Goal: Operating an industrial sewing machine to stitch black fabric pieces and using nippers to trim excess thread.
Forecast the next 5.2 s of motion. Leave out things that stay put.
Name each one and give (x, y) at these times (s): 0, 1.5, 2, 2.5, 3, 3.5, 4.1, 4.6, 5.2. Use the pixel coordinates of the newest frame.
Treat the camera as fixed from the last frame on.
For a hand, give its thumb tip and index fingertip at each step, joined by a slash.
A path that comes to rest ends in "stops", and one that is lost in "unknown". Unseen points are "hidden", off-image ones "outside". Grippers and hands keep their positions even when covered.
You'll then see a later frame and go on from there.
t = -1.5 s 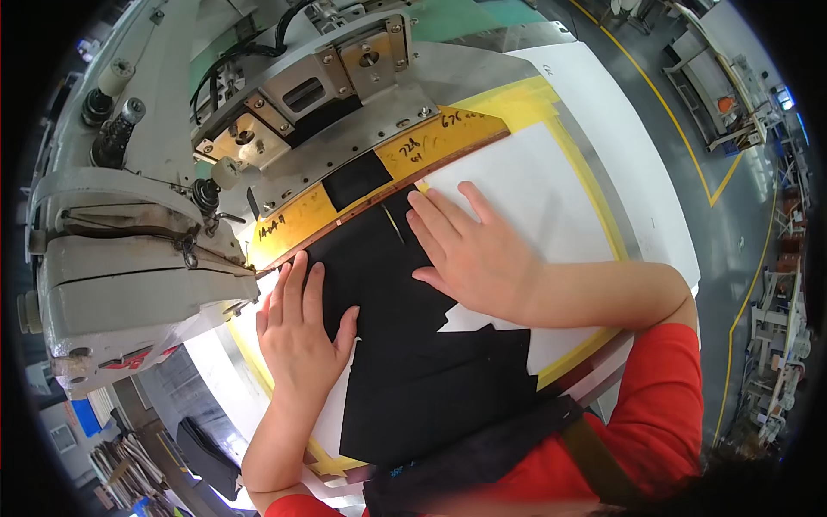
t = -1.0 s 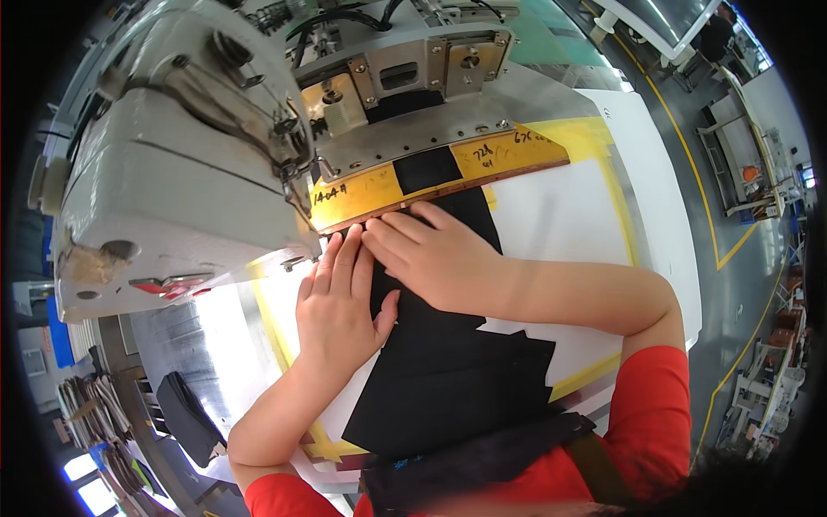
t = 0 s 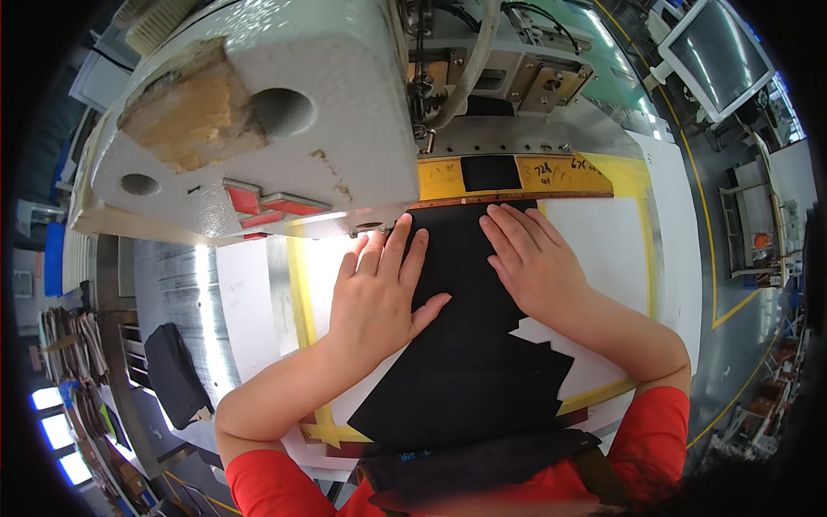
black fabric piece with grey backing: (455, 265) (448, 263) (452, 277) (457, 280) (473, 276) (486, 272) (470, 275) (416, 280) (412, 281)
left hand: (436, 295)/(418, 230) (425, 297)/(408, 233) (426, 292)/(406, 237) (424, 289)/(402, 236) (467, 306)/(459, 244) (484, 301)/(477, 238) (472, 301)/(466, 238) (427, 302)/(412, 242) (391, 267)/(361, 236)
right hand: (492, 263)/(490, 219) (482, 273)/(475, 220) (481, 276)/(479, 225) (490, 277)/(483, 229) (528, 297)/(515, 256) (534, 303)/(521, 261) (520, 304)/(506, 261) (476, 303)/(456, 263) unknown

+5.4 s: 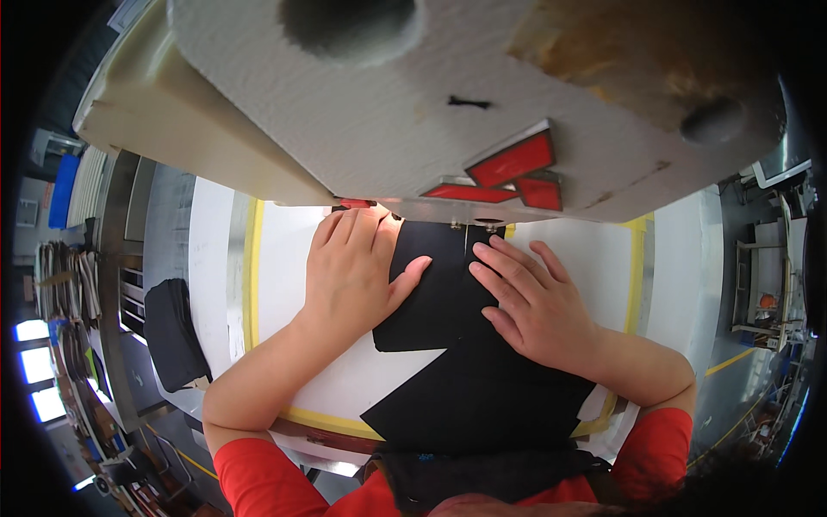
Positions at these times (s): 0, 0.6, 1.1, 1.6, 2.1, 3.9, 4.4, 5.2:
black fabric piece with grey backing: (437, 278) (442, 272) (436, 265) (443, 266) (472, 305) (488, 327) (487, 311) (482, 317)
left hand: (417, 263)/(394, 223) (432, 291)/(437, 247) (438, 287)/(437, 248) (441, 279)/(442, 240) (409, 268)/(410, 237) (381, 271)/(377, 239) (325, 248)/(322, 222) (317, 168)/(318, 149)
right hand: (489, 312)/(480, 266) (489, 310)/(477, 264) (617, 182)/(609, 176) (628, 175)/(620, 169) (710, 132)/(717, 127) (688, 160)/(694, 157) (704, 203)/(700, 206) unknown

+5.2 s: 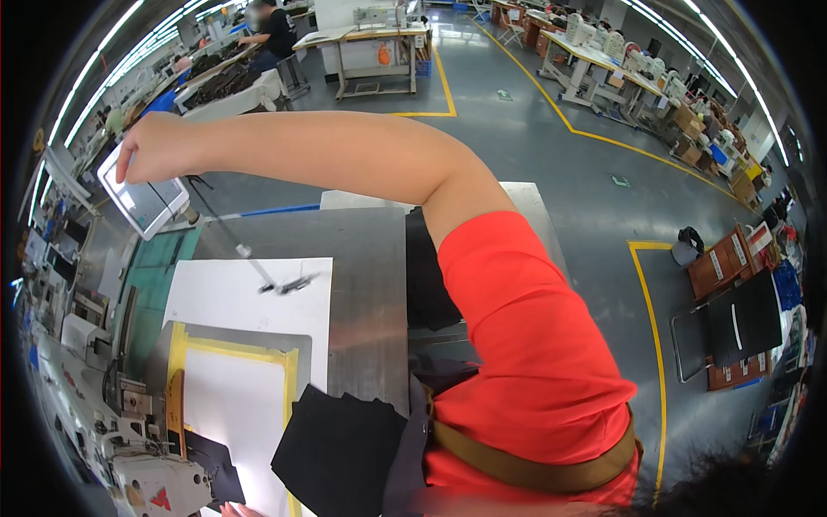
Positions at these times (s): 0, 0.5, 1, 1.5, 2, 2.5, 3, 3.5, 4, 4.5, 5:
black fabric piece with grey backing: (211, 468) (211, 468) (216, 476) (230, 446) (235, 436) (233, 436) (235, 448) (233, 451) outside outside outside
thread nippers on a black cord: (297, 283) (293, 321) (300, 312) (330, 265) (311, 238) (277, 348) (284, 404) (293, 425) (266, 433) (242, 455) (238, 450)
left hand: (230, 505)/(220, 501) (253, 506)/(236, 503) (259, 499)/(244, 498) (289, 447)/(264, 438) (284, 425)/(256, 422) (279, 422)/(254, 417) (272, 459)/(233, 465) (251, 458)/(264, 466) outside outside outside
right hand: (136, 183)/(129, 185) (286, 300)/(269, 300) (288, 311)/(282, 315) (328, 257)/(316, 271) (306, 241)/(299, 244) (267, 359)/(265, 358) (278, 405)/(266, 409) (285, 430)/(271, 434) (267, 439)/(254, 442) (250, 462)/(241, 442) (246, 456)/(235, 439)

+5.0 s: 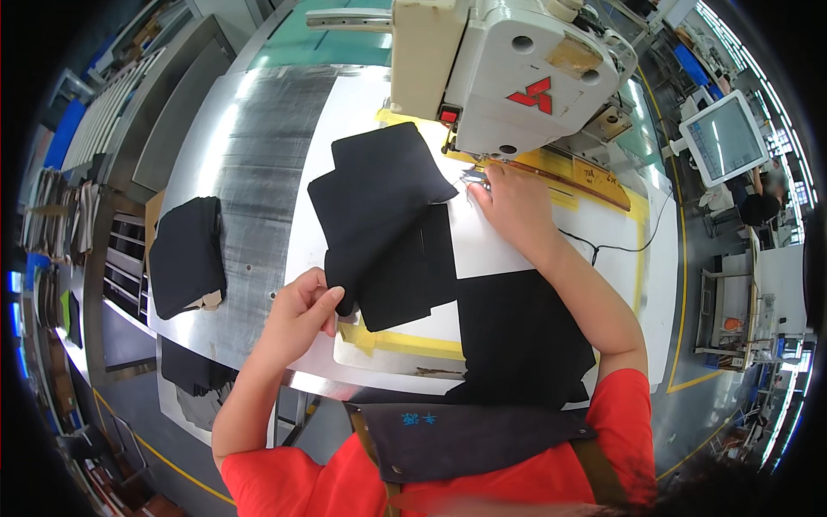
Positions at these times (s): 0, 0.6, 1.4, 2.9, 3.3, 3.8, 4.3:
black fabric piece with grey backing: (381, 222) (360, 270) (368, 301) (391, 280) (410, 248) (430, 266) (444, 280)
thread nippers on a black cord: (477, 178) (474, 242) (465, 289) (514, 249) (494, 307) (510, 237) (485, 262)
left hand: (339, 288)/(333, 302) (323, 343)/(328, 326) (321, 321)/(323, 282) (338, 293)/(339, 241) (447, 324)/(453, 245) (410, 245)/(402, 195) (438, 269)/(416, 221)
right hand: (471, 187)/(491, 177) (451, 254)/(446, 257) (429, 307)/(449, 303) (483, 252)/(480, 271) (464, 309)/(463, 214) (507, 201)/(472, 207) (481, 270)/(479, 230)

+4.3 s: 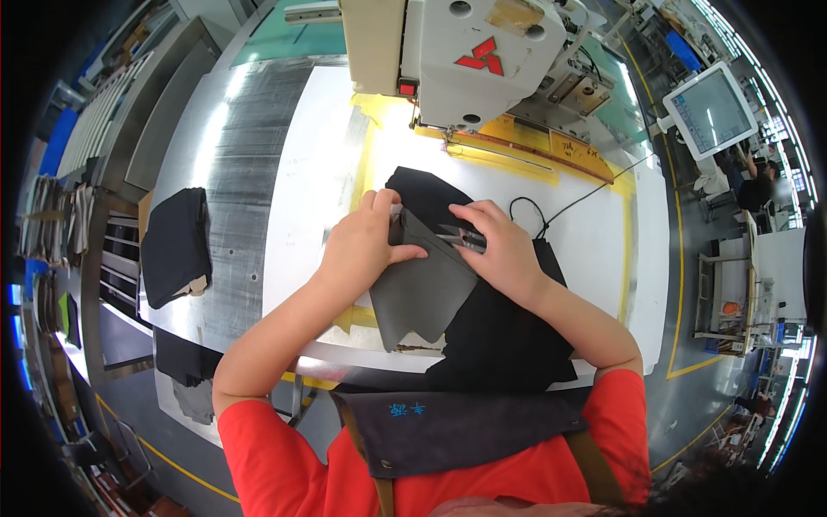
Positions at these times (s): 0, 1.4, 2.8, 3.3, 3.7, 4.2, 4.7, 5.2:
black fabric piece with grey backing: (424, 258) (411, 273) (410, 255) (410, 250) stops
thread nippers on a black cord: (465, 239) (446, 274) (409, 253) (414, 249) (412, 252) (414, 248) (411, 251) (416, 245)
left hand: (418, 247)/(394, 200) (379, 250)/(386, 241) (383, 258)/(387, 249) (375, 258)/(380, 248) (380, 265)/(385, 248) (364, 254)/(380, 246) (379, 260)/(384, 248) (371, 252)/(382, 238)
right hand: (461, 248)/(457, 208) (422, 281)/(428, 243) (407, 269)/(421, 244) (409, 264)/(426, 237) (407, 267)/(421, 241) (409, 264)/(425, 237) stops

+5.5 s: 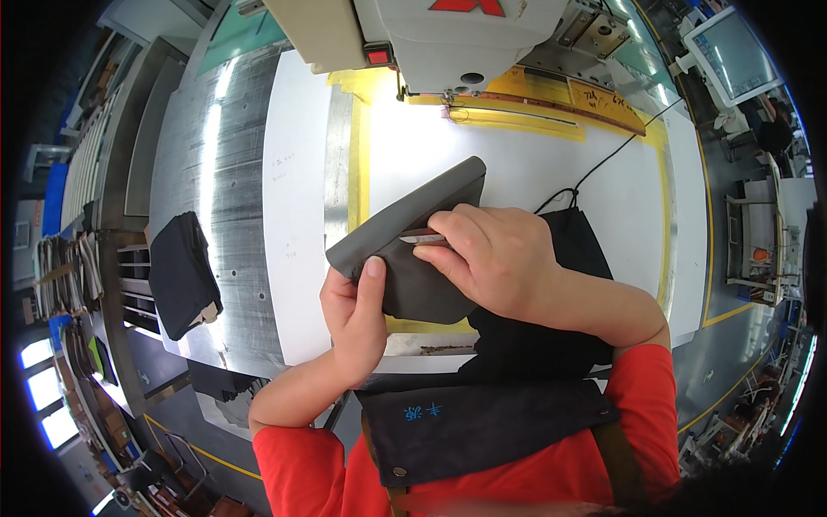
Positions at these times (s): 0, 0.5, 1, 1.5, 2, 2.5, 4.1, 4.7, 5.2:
black fabric piece with grey backing: (408, 240) (407, 240) (407, 247) (404, 249) (405, 251) (403, 250) (391, 249) (382, 255) (379, 258)
thread nippers on a black cord: (425, 238) (424, 244) (426, 244) (425, 243) (424, 244) (425, 240) (462, 225) (470, 249) (431, 246)
left hand: (371, 260)/(378, 234) (396, 260)/(394, 242) (381, 258)/(386, 238) (382, 259)/(384, 239) (392, 256)/(392, 234) (392, 255)/(390, 234) (375, 251)/(381, 228) (391, 253)/(380, 229) (396, 257)/(386, 231)
right hand: (426, 254)/(437, 223) (426, 260)/(436, 226) (427, 260)/(436, 228) (428, 258)/(435, 226) (428, 258)/(437, 231) (428, 255)/(437, 222) (429, 237)/(446, 201) (434, 248)/(454, 214) (429, 261)/(441, 230)

